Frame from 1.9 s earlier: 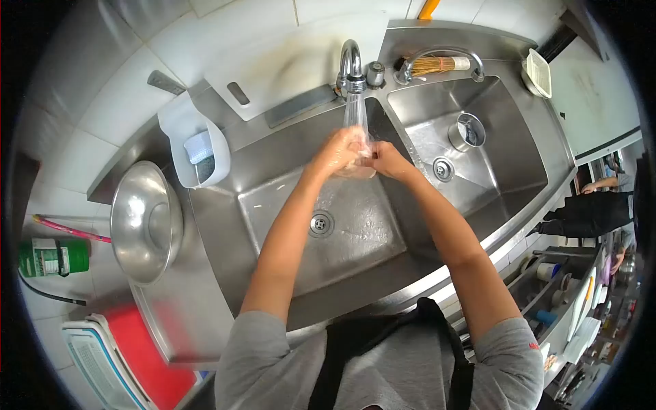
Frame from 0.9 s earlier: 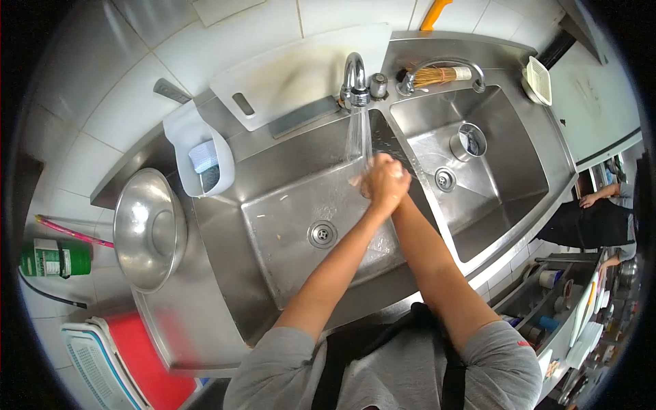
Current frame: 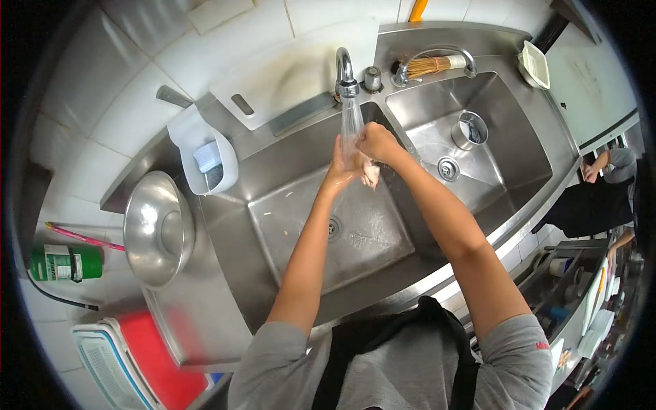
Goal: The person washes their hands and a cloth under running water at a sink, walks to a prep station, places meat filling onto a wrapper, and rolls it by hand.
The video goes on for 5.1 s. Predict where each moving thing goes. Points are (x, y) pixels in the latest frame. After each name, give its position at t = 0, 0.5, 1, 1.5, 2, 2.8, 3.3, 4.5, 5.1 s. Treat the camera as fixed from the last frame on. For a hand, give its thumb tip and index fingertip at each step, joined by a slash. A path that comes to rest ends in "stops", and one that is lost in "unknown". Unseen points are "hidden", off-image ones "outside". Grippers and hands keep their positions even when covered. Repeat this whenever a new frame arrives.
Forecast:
pale pink cloth: (367, 169) (375, 165) (364, 178) (362, 180) (367, 202) (373, 243) (382, 239) (395, 251) (483, 303)
left hand: (363, 164)/(342, 135) (370, 165)/(375, 148) (354, 152)/(361, 153) (365, 165)/(359, 166) (360, 182)/(361, 178) (370, 210)/(367, 216) (397, 214)/(399, 219) (370, 256)/(379, 242) (453, 295)/(455, 275)
right hand: (357, 143)/(363, 140) (374, 147)/(360, 152) (353, 139)/(346, 142) (341, 96)/(349, 99) (381, 168)/(345, 187) (374, 252)/(364, 255) (366, 253)/(376, 257) (414, 273)/(418, 257) (491, 303)/(488, 295)

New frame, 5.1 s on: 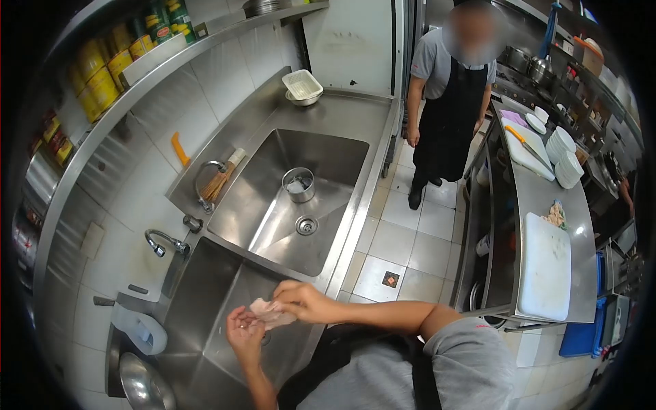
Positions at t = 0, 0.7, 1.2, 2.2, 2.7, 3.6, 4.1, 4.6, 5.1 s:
pale pink cloth: (271, 312) (355, 283) (463, 357) (576, 377) hidden hidden hidden hidden hidden
left hand: (261, 321)/(250, 308) (340, 287)/(349, 282) (471, 339)/(476, 343) unknown
right hand: (279, 307)/(276, 304) (362, 282)/(354, 276) (504, 317)/(500, 303) unknown

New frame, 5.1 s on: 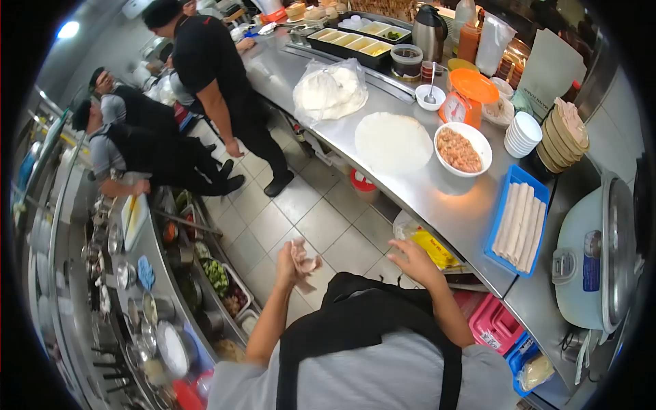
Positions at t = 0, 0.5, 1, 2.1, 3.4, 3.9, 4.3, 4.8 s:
pale pink cloth: (302, 263) (293, 76) hidden (294, 85) stops
portion of meat filling: hidden hidden hidden (463, 157) (478, 124) (471, 79) (466, 79) (465, 80)
left hand: (286, 236)/(301, 235) (296, 70)/(296, 71) unknown
right hand: (392, 258)/(393, 245) (384, 255)/(399, 259) unknown

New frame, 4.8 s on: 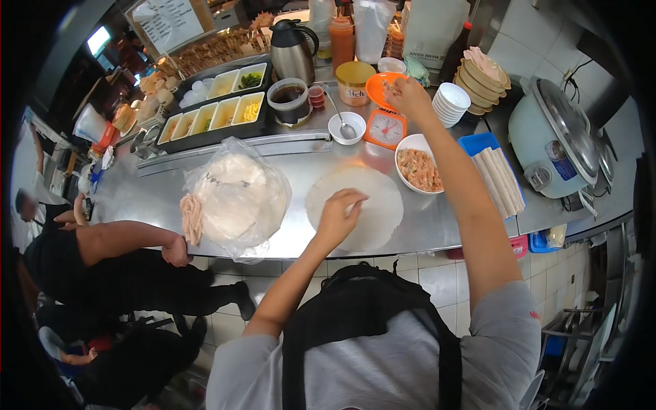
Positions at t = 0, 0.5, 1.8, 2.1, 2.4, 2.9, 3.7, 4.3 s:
portion of meat filling: (393, 93) (397, 92) (405, 87) (349, 218) (353, 219) (350, 219) (338, 218) (343, 217)
left hand: (358, 204)/(365, 197) (287, 234)/(291, 229) (273, 260)/(274, 253) (320, 231)/(316, 213) (349, 227)/(351, 210) (345, 225)/(347, 205) (328, 224)/(327, 215) (345, 230)/(344, 196)
right hand: (392, 96)/(397, 85) (416, 77)/(413, 78) (401, 90)/(399, 91) (353, 219)/(342, 198) (358, 227)/(355, 210) (360, 223)/(358, 210) (345, 220)/(346, 214) (348, 220)/(349, 213)

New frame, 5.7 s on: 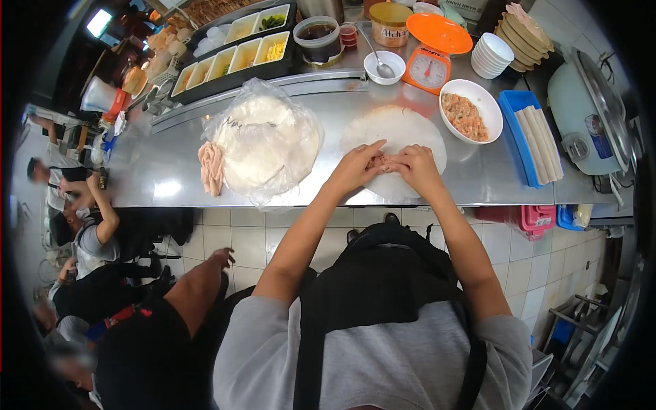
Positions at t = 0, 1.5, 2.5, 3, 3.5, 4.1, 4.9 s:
portion of meat filling: (385, 163) (402, 166) (402, 166) (402, 166) (402, 166) (402, 167) (398, 163)
left hand: (379, 168)/(382, 140) (387, 146)/(386, 120) (399, 192)/(398, 186) (368, 151)/(361, 136) (354, 143)/(358, 131) (351, 148)/(360, 131) (348, 151)/(342, 129)
right hand: (396, 166)/(394, 161) (429, 161)/(433, 154) (439, 157)/(442, 158) (453, 152)/(457, 154) (433, 107)/(429, 108) (430, 131)/(433, 124) (414, 173)/(410, 154)

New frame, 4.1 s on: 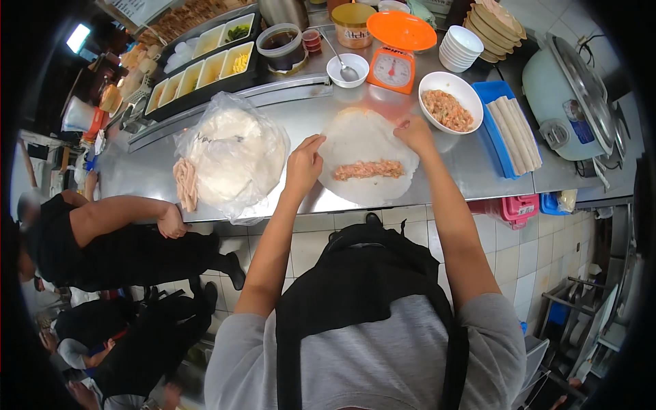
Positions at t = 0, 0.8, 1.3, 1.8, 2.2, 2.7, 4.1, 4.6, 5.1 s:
portion of meat filling: (368, 170) (363, 166) (351, 168) (367, 165) (377, 169) (390, 168) (352, 168) (370, 168) (365, 165)
left hand: (315, 156)/(323, 138) (312, 160)/(304, 138) (346, 181)/(353, 156) (354, 173)/(354, 164) (359, 175)/(360, 158) (373, 173)/(378, 157) (337, 178)/(337, 156) (342, 178)/(343, 158) (344, 174)/(342, 146)
right hand: (397, 130)/(400, 123) (381, 176)/(376, 156) (357, 172)/(359, 162) (381, 165)/(382, 158) (387, 171)/(388, 160) (396, 171)/(392, 162) (346, 171)/(343, 165) (343, 174)/(343, 167) (355, 166)/(357, 163)

